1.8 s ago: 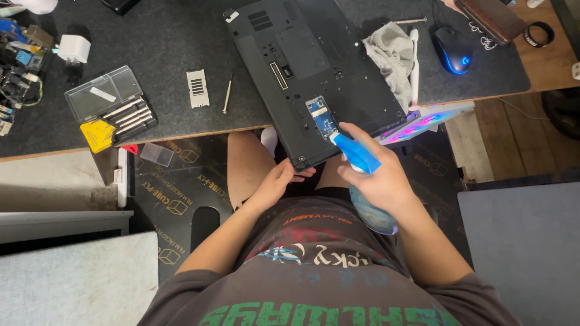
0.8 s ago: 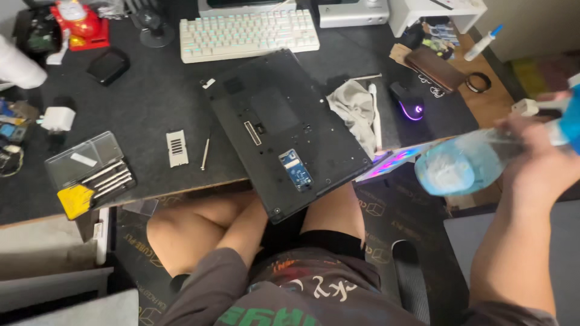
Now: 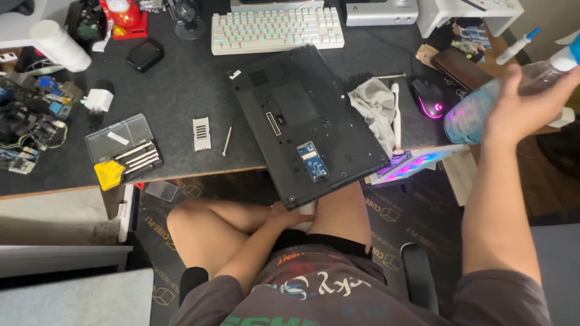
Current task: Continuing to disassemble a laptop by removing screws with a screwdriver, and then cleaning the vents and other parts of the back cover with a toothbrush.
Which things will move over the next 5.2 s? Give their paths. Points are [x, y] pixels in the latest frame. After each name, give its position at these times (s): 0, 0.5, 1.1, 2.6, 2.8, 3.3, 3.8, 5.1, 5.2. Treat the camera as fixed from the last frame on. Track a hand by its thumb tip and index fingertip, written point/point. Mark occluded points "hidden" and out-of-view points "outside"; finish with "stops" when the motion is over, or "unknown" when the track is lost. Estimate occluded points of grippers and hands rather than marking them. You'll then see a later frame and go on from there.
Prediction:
spray bottle with blue liquid: [503, 100] [496, 103] [489, 114] stops
white toothbrush: [397, 118] [397, 118] [397, 118] [397, 118] [397, 118] [397, 118] [401, 129] [374, 159] [372, 170]
left hand: [316, 217]/[298, 194] [312, 215]/[303, 204] [294, 221]/[292, 203] [262, 175]/[260, 176] [262, 173]/[258, 168] [273, 183]/[276, 175] [280, 198]/[283, 186] [277, 182]/[288, 171] [277, 182]/[288, 170]
right hand: [518, 64]/[568, 61] [506, 63]/[547, 68] [394, 252]/[418, 235] [383, 218]/[393, 201] [381, 208]/[394, 193] [403, 136]/[412, 130] [405, 128]/[410, 115] [349, 206]/[371, 161] [349, 205]/[366, 176]

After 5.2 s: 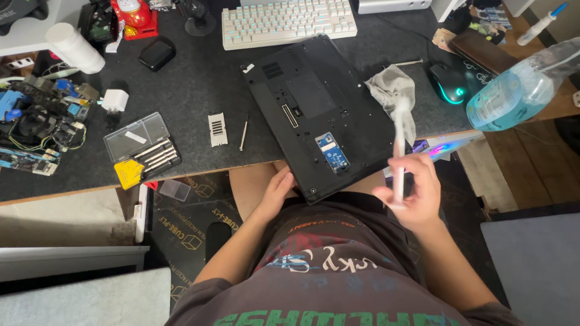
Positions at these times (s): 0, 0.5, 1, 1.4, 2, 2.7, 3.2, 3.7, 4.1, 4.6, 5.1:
white toothbrush: [400, 152] [365, 160] [345, 170] [348, 165] [348, 176] [357, 172] [342, 172] [361, 170] [352, 172] [358, 171] [364, 166]
right hand: [374, 190]/[392, 160] [383, 175]/[364, 156] [353, 179]/[346, 170] [357, 172]/[349, 166] [355, 188]/[347, 180] [363, 180]/[353, 171] [351, 180]/[341, 172] [367, 176]/[358, 170] [358, 180]/[351, 173] [354, 174]/[353, 174] [366, 164]/[359, 165]

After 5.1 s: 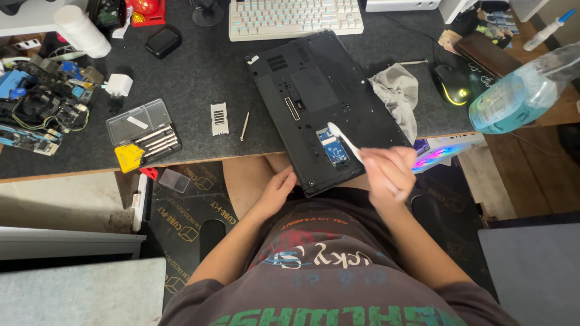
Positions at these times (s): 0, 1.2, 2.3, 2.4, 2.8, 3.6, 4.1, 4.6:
white toothbrush: [362, 159] [373, 169] [363, 170] [370, 172] [368, 170] [351, 171] [361, 168] [352, 169]
right hand: [364, 157]/[358, 159] [377, 168]/[367, 165] [368, 170]/[360, 168] [375, 171]/[364, 170] [367, 173]/[361, 170] [354, 175]/[348, 170] [361, 173]/[355, 170] [356, 174]/[349, 171]

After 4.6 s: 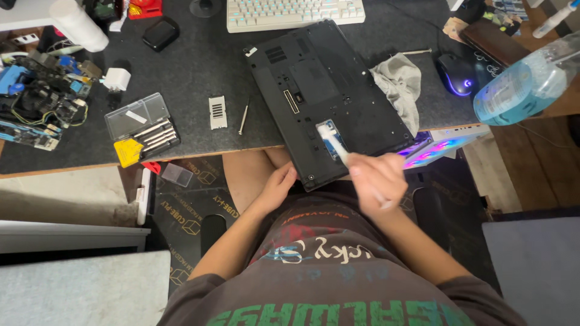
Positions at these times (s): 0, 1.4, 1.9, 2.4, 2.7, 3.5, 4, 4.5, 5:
white toothbrush: [351, 164] [361, 161] [362, 158] [369, 171] [363, 157] [383, 25] [395, 17] [362, 146] [342, 160]
right hand: [355, 168]/[347, 166] [364, 161]/[356, 160] [366, 160]/[357, 158] [370, 170]/[362, 167] [366, 153]/[359, 153] [375, 29]/[376, 22] [380, 29]/[393, 21] [352, 149]/[355, 142] [341, 162]/[341, 159]

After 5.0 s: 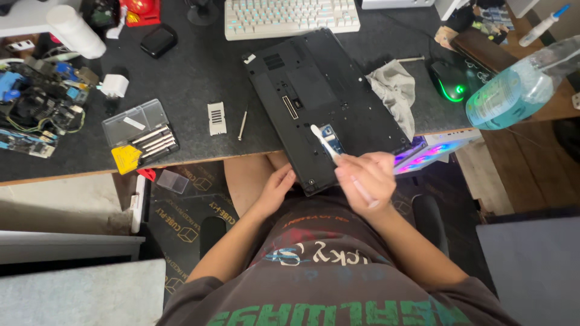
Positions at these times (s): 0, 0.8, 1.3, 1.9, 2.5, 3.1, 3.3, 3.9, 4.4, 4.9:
white toothbrush: [342, 165] [354, 172] [366, 189] [354, 167] [361, 165] [367, 171] [353, 165] [366, 170] [358, 165] [359, 167]
right hand: [341, 167]/[340, 164] [353, 172]/[351, 177] [365, 186]/[362, 184] [355, 170]/[353, 166] [358, 168]/[357, 163] [364, 175]/[362, 169] [355, 170]/[352, 165] [363, 173]/[360, 168] [358, 171]/[355, 165] [358, 172]/[356, 166]

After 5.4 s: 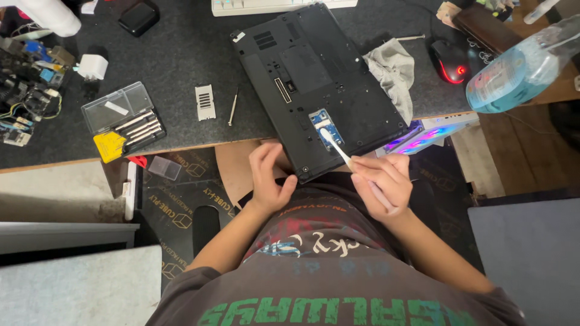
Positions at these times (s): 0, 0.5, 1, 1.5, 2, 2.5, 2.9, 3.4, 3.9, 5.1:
white toothbrush: [354, 168] [347, 159] [350, 161] [352, 165] [352, 152] [333, 151] [340, 149] [335, 150] [341, 145] [340, 145]
left hand: [302, 183]/[277, 143] [314, 184]/[304, 155] stops
right hand: [354, 170]/[350, 164] [347, 165]/[344, 159] [350, 169]/[346, 164] [349, 168]/[346, 163] [347, 156]/[345, 153] [332, 157]/[331, 149] [341, 151]/[338, 146] [334, 152]/[334, 148] [338, 150]/[335, 148] [338, 149]/[335, 142]

